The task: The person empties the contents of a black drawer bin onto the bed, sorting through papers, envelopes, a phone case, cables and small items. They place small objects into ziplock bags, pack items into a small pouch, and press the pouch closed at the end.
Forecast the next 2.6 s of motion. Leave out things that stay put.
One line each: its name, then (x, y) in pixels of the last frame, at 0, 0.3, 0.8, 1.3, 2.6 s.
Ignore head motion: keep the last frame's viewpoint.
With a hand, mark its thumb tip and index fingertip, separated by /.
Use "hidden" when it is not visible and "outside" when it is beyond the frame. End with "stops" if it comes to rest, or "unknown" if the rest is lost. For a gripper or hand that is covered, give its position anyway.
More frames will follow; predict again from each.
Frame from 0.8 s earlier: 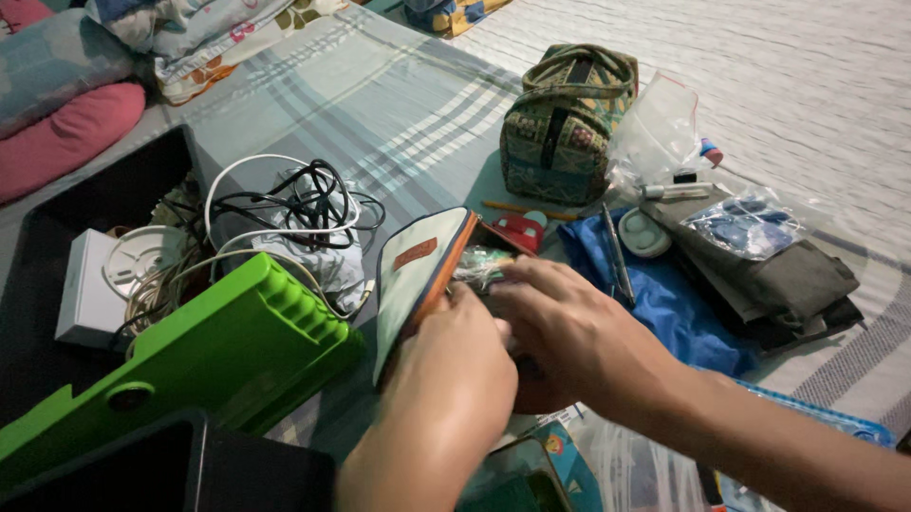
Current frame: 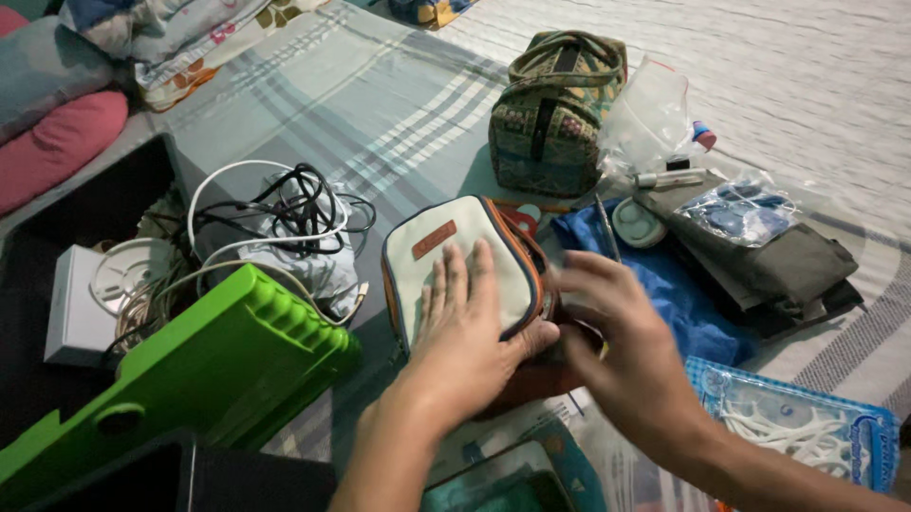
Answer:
cream pouch with orange zipper: (463, 292) (456, 291) (443, 295) (442, 300) (454, 303)
left hand: (551, 331)/(469, 241) (504, 270)/(463, 222) (493, 278)/(473, 243) (484, 230)/(449, 213) (523, 235)/(471, 207)
right hand: (557, 332)/(553, 275) (529, 367)/(522, 286) (547, 280)/(531, 275) (496, 281)/(480, 260) (505, 236)/(511, 228)

